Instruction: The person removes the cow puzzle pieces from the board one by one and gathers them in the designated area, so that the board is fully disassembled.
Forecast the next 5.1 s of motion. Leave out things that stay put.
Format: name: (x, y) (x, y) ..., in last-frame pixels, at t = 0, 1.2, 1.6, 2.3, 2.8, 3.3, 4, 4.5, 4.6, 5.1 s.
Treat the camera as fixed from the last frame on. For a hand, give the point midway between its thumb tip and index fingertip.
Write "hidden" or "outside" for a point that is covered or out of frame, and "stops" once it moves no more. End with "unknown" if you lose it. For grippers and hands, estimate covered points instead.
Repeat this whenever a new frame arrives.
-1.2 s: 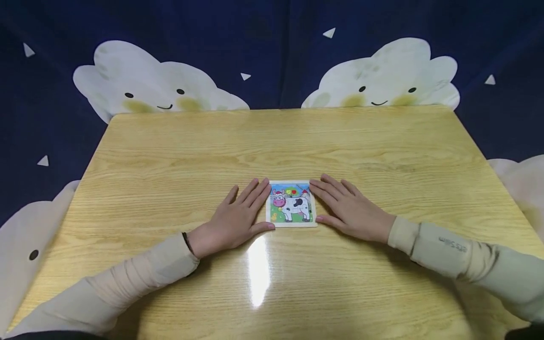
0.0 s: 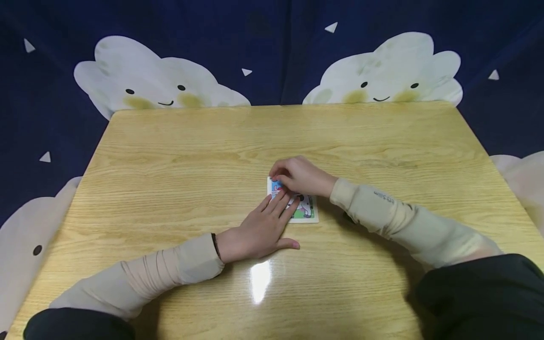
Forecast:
blue corner puzzle piece with cow's hat: (277, 185) (279, 184) (295, 176) (335, 171) stops
right hand: (276, 177) (275, 178) (295, 167) (334, 164) (337, 163) (309, 178) (294, 179) stops

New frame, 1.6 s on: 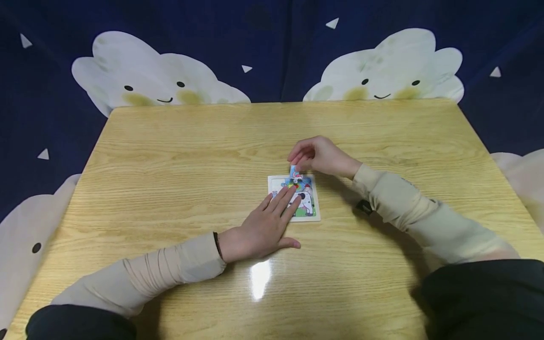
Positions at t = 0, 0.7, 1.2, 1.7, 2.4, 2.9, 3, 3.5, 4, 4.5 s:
blue corner puzzle piece with cow's hat: (296, 174) (335, 169) stops
right hand: (295, 165) (334, 162) (338, 161) (309, 176) (294, 177) (293, 178) (294, 176) (291, 176) (293, 176) (294, 182)

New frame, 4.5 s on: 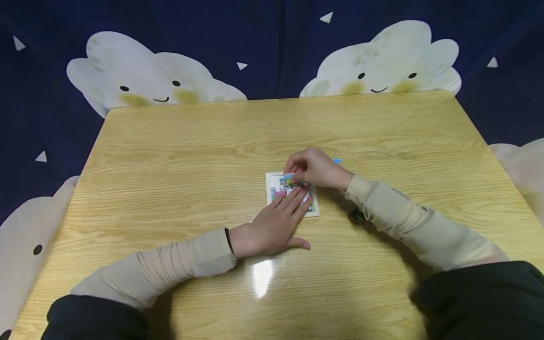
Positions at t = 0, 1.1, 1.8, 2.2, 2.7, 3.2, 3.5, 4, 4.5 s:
blue edge puzzle piece with sunflower: (291, 178) (359, 163) (361, 163) stops
right hand: (291, 179) (359, 161) (363, 158) (358, 167) (316, 173) (307, 173) (307, 172) (305, 176) (310, 175)

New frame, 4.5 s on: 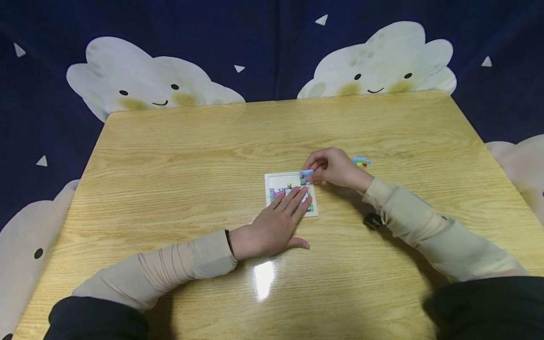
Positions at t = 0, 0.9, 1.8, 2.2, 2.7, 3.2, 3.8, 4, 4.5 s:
blue corner puzzle piece with red roof: (307, 176) (366, 174) (387, 163) stops
right hand: (308, 176) (367, 172) (387, 158) (387, 163) (343, 183) (297, 182) (282, 186) (283, 186) (281, 192)

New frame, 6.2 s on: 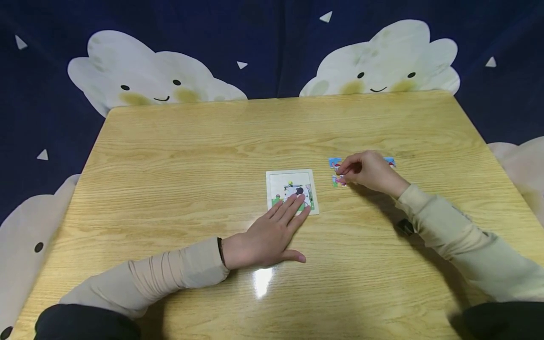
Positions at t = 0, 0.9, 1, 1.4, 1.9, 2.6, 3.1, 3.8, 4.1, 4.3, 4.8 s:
white puzzle piece with yellow tab: (291, 191) (291, 191) (291, 191) (291, 191) (291, 190) (291, 189) (293, 187) (322, 187) (342, 186) (355, 184) (366, 181)
right hand: (341, 178) (317, 179) (311, 178) (294, 179) (292, 180) (293, 182) (294, 182) (323, 180) (344, 179) (357, 176) (368, 175)

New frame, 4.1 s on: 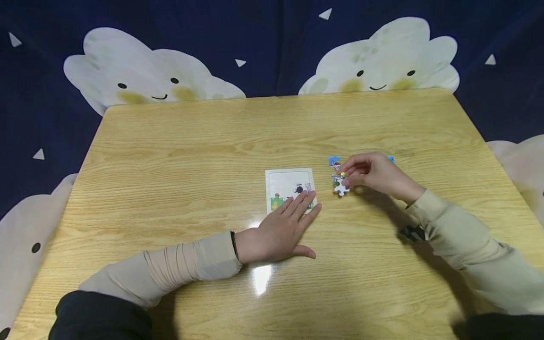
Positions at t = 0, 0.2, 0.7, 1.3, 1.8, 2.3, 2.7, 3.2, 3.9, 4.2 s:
white puzzle piece with yellow tab: (342, 185) (355, 183) (366, 180) (366, 182) (366, 180) stops
right hand: (343, 177) (357, 175) (367, 174) (367, 175) (349, 179) (319, 182) (309, 183) stops

